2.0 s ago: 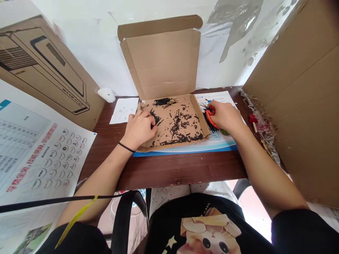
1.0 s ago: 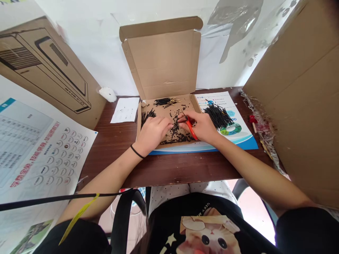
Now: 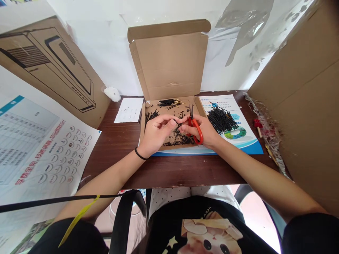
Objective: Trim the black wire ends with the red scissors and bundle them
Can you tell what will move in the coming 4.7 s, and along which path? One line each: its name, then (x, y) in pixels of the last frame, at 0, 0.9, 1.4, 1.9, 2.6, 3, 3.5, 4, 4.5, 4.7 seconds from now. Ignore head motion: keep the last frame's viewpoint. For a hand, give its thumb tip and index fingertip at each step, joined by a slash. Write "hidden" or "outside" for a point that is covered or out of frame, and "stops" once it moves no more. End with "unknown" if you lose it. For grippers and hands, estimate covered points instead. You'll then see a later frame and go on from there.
red-handled scissors: (193, 124) (191, 132) (187, 132) stops
right hand: (179, 131)/(182, 123) (180, 129)/(183, 127) (178, 131)/(182, 129) (180, 130)/(184, 129) (179, 130)/(184, 131) (179, 130)/(183, 130) (178, 131)/(182, 129) (179, 128)/(184, 127) (178, 130)/(184, 132) (179, 130)/(183, 129)

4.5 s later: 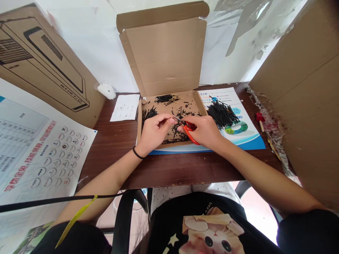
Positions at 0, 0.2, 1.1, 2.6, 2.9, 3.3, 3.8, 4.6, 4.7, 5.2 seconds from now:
right hand: (176, 127)/(183, 129) (177, 127)/(181, 126) (180, 125)/(185, 125) (177, 125)/(191, 130) (177, 126)/(189, 130) (177, 127)/(190, 131) (177, 127)/(190, 132) (177, 129)/(180, 126) (176, 129)/(181, 127) (177, 125)/(183, 128)

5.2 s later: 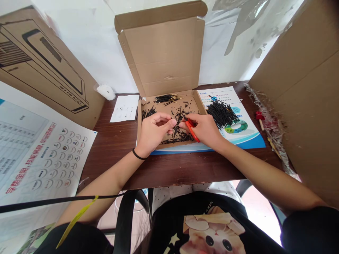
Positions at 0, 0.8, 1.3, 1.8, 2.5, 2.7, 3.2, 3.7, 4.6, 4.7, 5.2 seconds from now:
short black wire: (177, 125) (175, 119) (177, 122) (177, 123) (178, 129) (179, 131) (180, 131) (180, 131) (177, 131) (177, 130) (179, 133)
left hand: (179, 121)/(172, 122) (168, 111)/(169, 115) (178, 119)/(177, 120) (179, 121)/(178, 121) (180, 121)/(177, 127) (180, 121)/(178, 126) (180, 121)/(179, 124) (179, 121)/(177, 123) (178, 120)/(181, 119) stops
right hand: (177, 125)/(183, 128) (177, 131)/(179, 120) (178, 130)/(180, 121) (177, 131)/(179, 123) (175, 133)/(178, 125) (175, 133)/(178, 125) (176, 132)/(178, 125) (176, 132)/(178, 124) (174, 132)/(176, 124) (174, 133)/(176, 124) (174, 129)/(177, 125)

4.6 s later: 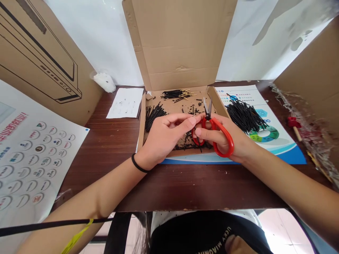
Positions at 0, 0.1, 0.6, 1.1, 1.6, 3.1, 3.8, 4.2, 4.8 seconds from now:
red-handled scissors: (211, 127) (211, 127) (210, 127) (211, 126) (216, 124) (200, 132) (198, 123) (201, 131) (207, 133)
short black wire: (195, 134) (196, 134) (197, 137) (197, 137) (183, 125) (191, 124) (193, 128) (196, 126) (204, 117)
left hand: (198, 118)/(200, 118) (199, 119)/(201, 119) (199, 120)/(200, 120) (199, 118)/(198, 124) (191, 112)/(189, 125) (191, 125)/(191, 129) (190, 132)/(189, 139) (200, 128)/(193, 134) (206, 124)/(201, 128)
right hand: (192, 136)/(192, 125) (191, 136)/(192, 125) (192, 132)/(193, 126) (192, 133)/(194, 125) (195, 126)/(200, 120) (203, 114)/(199, 126) (197, 132)/(199, 136) (202, 125)/(196, 124) (206, 115)/(201, 119)

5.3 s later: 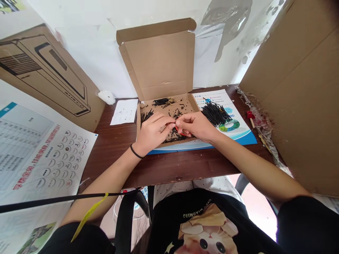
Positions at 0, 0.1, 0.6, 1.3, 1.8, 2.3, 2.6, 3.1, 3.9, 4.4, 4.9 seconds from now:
red-handled scissors: (180, 131) (179, 128) (179, 123) (178, 127) (178, 126) (179, 123) (179, 118) (177, 124) stops
left hand: (174, 123)/(175, 123) (173, 123)/(174, 123) (173, 127)/(169, 134) (169, 122)/(169, 127) (175, 123)/(172, 122) (177, 124)/(176, 122) (176, 124)/(176, 122) (170, 120)/(168, 122) (168, 125)/(172, 126) (172, 124)/(170, 130) (173, 129)/(170, 135)
right hand: (173, 125)/(177, 129) (173, 125)/(175, 129) (179, 126)/(175, 130) (178, 125)/(172, 126) (182, 120)/(177, 120) (179, 125)/(175, 125) (177, 126)/(175, 128) (177, 123)/(173, 124) (180, 122)/(176, 124) (180, 122)/(178, 124) (182, 126)/(177, 129)

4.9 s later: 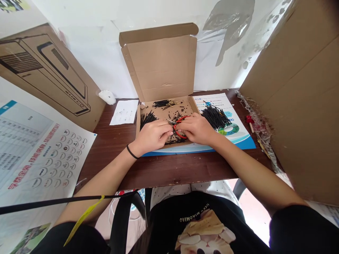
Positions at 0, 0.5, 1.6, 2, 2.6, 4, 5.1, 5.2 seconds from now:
short black wire: (173, 128) (174, 127) (174, 126) (175, 126) (174, 128) (173, 129) (171, 122) (170, 122)
left hand: (173, 131)/(169, 137) (174, 130)/(173, 131) (173, 127)/(172, 127) (174, 128)/(172, 122) (174, 130)/(170, 134) (173, 130)/(164, 137) (171, 117)/(170, 121) (170, 117)/(169, 120)
right hand: (182, 128)/(177, 132) (179, 128)/(177, 131) (180, 127)/(178, 130) (181, 126)/(178, 128) (182, 129)/(177, 133) (182, 129)/(180, 135) (177, 127)/(179, 129) (180, 127)/(178, 124)

